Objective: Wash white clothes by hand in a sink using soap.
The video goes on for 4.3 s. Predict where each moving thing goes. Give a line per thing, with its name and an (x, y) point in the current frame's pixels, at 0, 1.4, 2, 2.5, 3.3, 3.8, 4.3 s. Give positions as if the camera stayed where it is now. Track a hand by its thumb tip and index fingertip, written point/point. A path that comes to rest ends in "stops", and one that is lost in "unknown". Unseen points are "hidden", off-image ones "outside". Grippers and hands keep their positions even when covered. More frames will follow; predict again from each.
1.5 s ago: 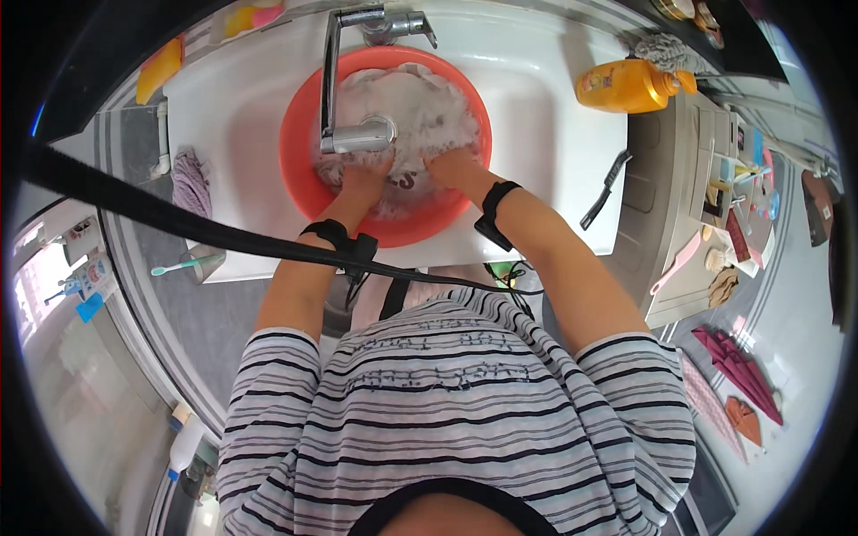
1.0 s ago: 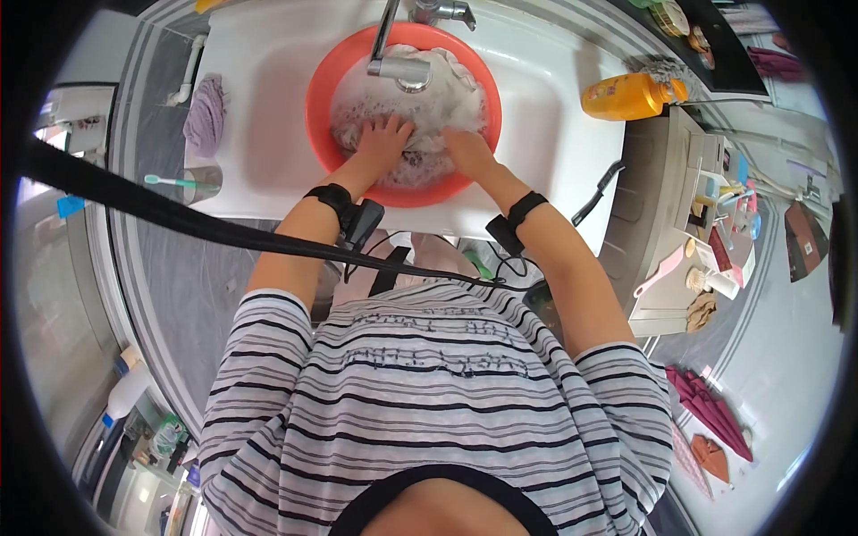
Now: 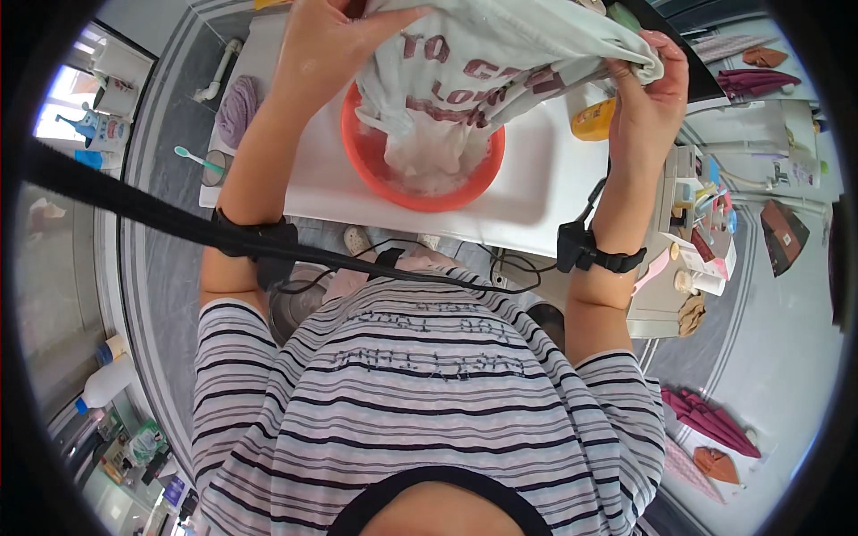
white T-shirt with maroon lettering: (463, 74) (417, 168) (438, 147) (505, 76) (427, 168) (415, 184) (437, 165)
left hand: (411, 20)/outside (397, 175)/(392, 176) (414, 141)/(414, 132) outside (407, 175)/(426, 137) (394, 168)/(399, 158) (415, 161)/(416, 144)
right hand: (599, 55)/(630, 37) (443, 185)/(442, 185) (472, 167)/(475, 147) (567, 68)/(578, 43) (441, 186)/(440, 152) (444, 198)/(442, 198) (450, 169)/(450, 165)

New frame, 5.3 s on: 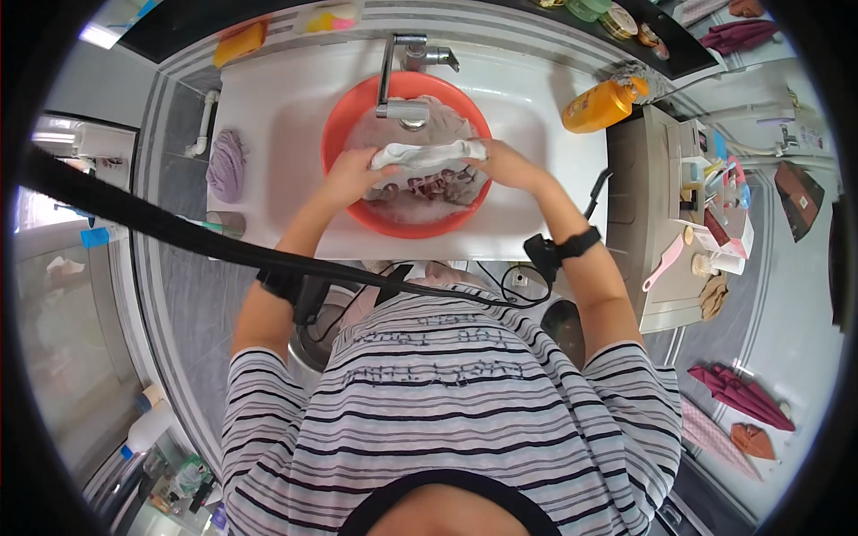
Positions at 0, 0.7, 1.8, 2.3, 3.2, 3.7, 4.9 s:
white T-shirt with maroon lettering: (426, 172) (413, 203) (438, 128) (413, 192) (421, 188) (442, 166) (423, 173)
left hand: (394, 173)/(391, 155) (387, 193)/(404, 173) (368, 95)/(378, 61) (380, 196)/(402, 177) (409, 199)/(408, 176) (428, 125)/(453, 138) (404, 155)/(422, 158)
right hand: (463, 162)/(455, 148) (440, 208)/(429, 197) (509, 112)/(480, 59) (448, 193)/(430, 173) (440, 197)/(438, 185) (448, 151)/(447, 140) (411, 154)/(430, 141)

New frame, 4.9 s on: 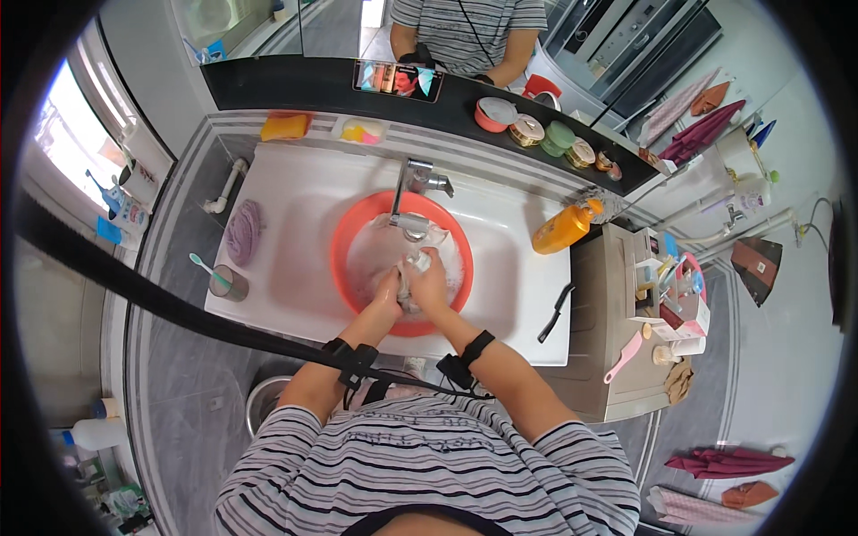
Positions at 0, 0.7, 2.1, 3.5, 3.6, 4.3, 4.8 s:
white T-shirt with maroon lettering: (413, 279) (410, 292) (380, 287) (401, 298) (413, 298) (393, 291) (387, 281)
left hand: (398, 262)/(413, 267) (396, 308)/(401, 266) (378, 268)/(399, 274) (382, 304)/(388, 286) (377, 301)/(382, 283) (379, 266)/(393, 271) (369, 265)/(390, 262)
right hand: (407, 259)/(424, 251) (412, 306)/(421, 278) (371, 283)/(382, 273) (420, 296)/(421, 272) (419, 294)/(418, 273) (388, 289)/(395, 269) (373, 267)/(391, 261)

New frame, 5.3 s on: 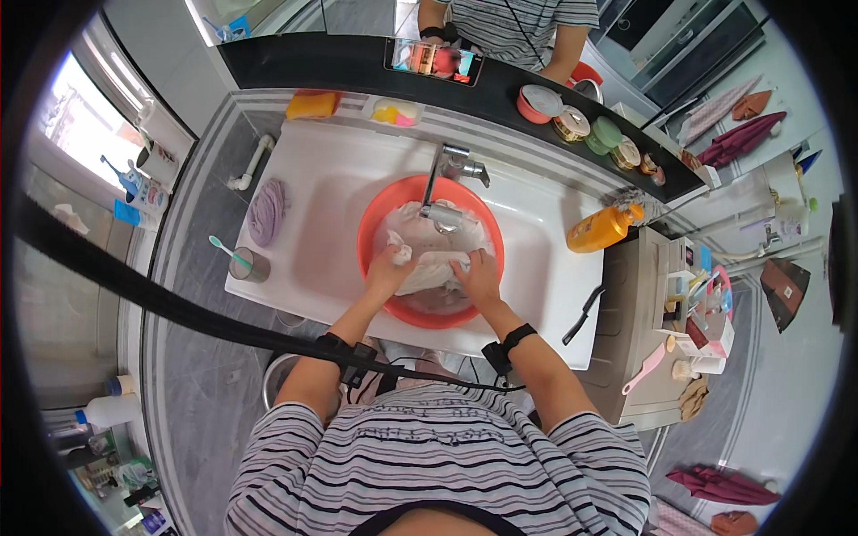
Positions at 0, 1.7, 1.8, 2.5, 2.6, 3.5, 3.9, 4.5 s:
white T-shirt with maroon lettering: (432, 271) (427, 278) (426, 276) (425, 266) (411, 270) (430, 274) (437, 278) (418, 267)
left hand: (413, 262)/(403, 252) (414, 259)/(432, 261) (412, 260)/(427, 254) (399, 263)/(399, 262) (395, 271)/(387, 268) (415, 282)/(415, 255) (444, 265)/(434, 275) (409, 249)/(427, 252)
right hand: (454, 262)/(468, 256) (429, 278)/(440, 251) (437, 258)/(453, 242) (453, 271)/(470, 248) (440, 285)/(456, 259) (451, 283)/(450, 265) (449, 276)/(465, 261) (404, 266)/(418, 255)

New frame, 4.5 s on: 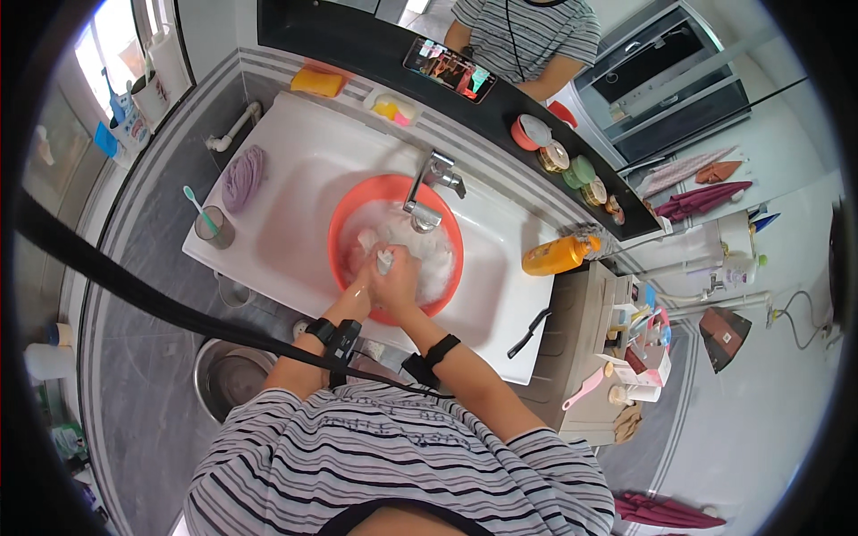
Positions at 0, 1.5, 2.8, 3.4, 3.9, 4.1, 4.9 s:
white T-shirt with maroon lettering: (383, 263) (385, 270) (390, 277) (394, 277) (389, 284) (383, 279) (373, 266)
left hand: (376, 244)/(391, 251) (381, 267)/(365, 249) (384, 255)/(389, 260) (379, 298)/(386, 258) (387, 301)/(368, 291) (375, 300)/(361, 295) (364, 249)/(387, 256)
right hand: (373, 258)/(388, 249) (390, 279)/(393, 264) (404, 251)/(407, 259) (395, 294)/(413, 264) (399, 301)/(405, 279) (400, 288)/(404, 270) (356, 281)/(369, 262)

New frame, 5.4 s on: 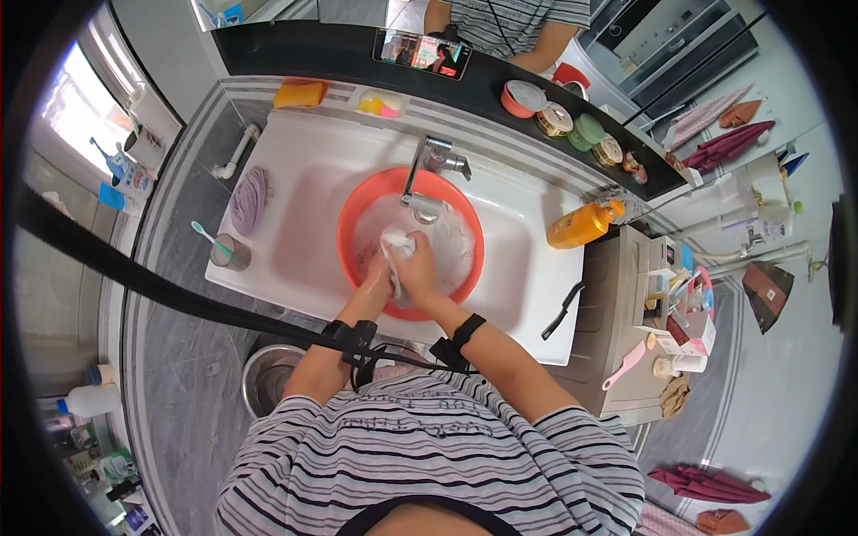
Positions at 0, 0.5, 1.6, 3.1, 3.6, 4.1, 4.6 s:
white T-shirt with maroon lettering: (397, 257) (412, 261) (422, 272) (445, 264) (443, 264) (447, 257) (444, 264)
left hand: (390, 235)/(406, 239) (395, 251)/(376, 243) (408, 288)/(404, 259) (431, 241)/(455, 244) (430, 240)/(449, 245) (425, 219)/(462, 235) (446, 240)/(465, 246)
right hand: (387, 246)/(407, 239) (429, 249)/(454, 238) (432, 280)/(435, 266) (475, 239)/(456, 238) (461, 245)/(450, 236) (444, 264)/(464, 243) (435, 279)/(457, 258)

